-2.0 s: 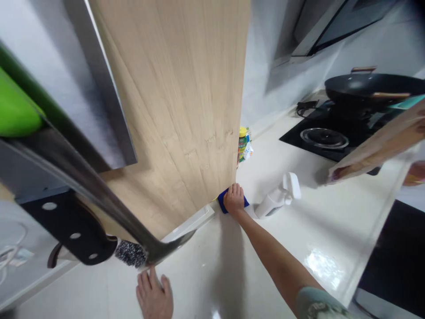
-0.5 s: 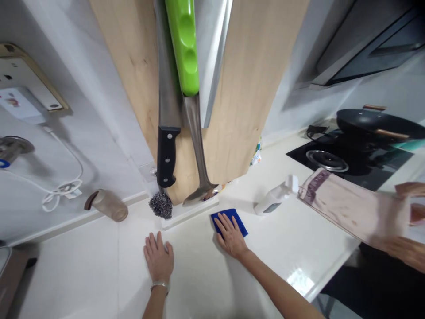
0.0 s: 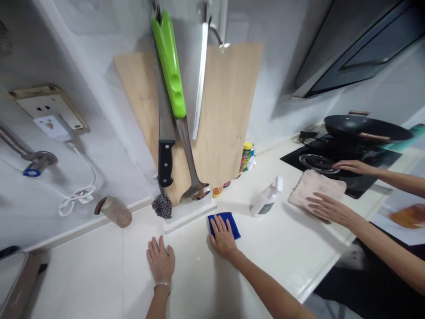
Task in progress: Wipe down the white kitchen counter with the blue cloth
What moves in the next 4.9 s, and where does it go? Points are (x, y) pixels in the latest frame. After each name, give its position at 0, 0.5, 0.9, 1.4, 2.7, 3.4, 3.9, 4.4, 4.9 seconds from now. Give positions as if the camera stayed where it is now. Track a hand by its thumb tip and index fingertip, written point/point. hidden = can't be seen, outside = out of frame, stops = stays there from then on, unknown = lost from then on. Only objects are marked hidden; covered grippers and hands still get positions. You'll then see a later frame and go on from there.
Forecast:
blue cloth: (224, 228) (220, 266) (221, 264) (210, 261) (173, 264) (143, 258) (147, 217) (145, 228) (164, 283)
left hand: (167, 247)/(160, 237) (194, 255)/(193, 242) (233, 270)/(229, 249) (223, 268)/(220, 246) (189, 258)/(181, 244) (154, 251)/(152, 237) (157, 214)/(157, 205) (156, 223)/(155, 213) (176, 277)/(172, 258)
right hand: (211, 235)/(211, 220) (244, 282)/(234, 266) (268, 281)/(262, 264) (267, 281)/(263, 263) (268, 285)/(265, 268) unknown

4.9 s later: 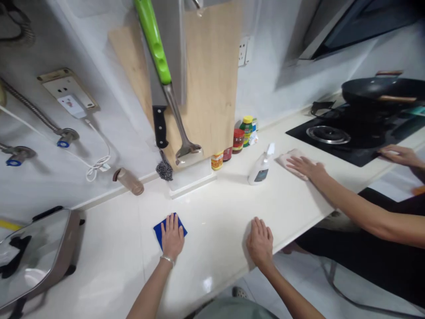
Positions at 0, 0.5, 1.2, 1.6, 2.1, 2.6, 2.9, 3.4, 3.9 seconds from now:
blue cloth: (170, 231) (231, 245) (211, 255) (159, 231) (158, 194) (156, 193) (162, 217) (222, 255) (174, 307)
left hand: (180, 228)/(177, 216) (241, 246)/(241, 228) (221, 261)/(223, 242) (169, 229)/(168, 216) (165, 191)/(165, 184) (164, 188)/(164, 181) (172, 214)/(171, 203) (235, 261)/(234, 240) (189, 317)/(192, 288)

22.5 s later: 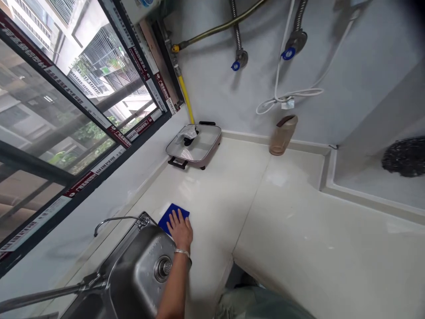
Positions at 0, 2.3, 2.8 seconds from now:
blue cloth: (173, 220) (306, 154) (304, 154)
left hand: (186, 220)/(178, 210) (314, 167)/(321, 156) (315, 169)/(321, 156)

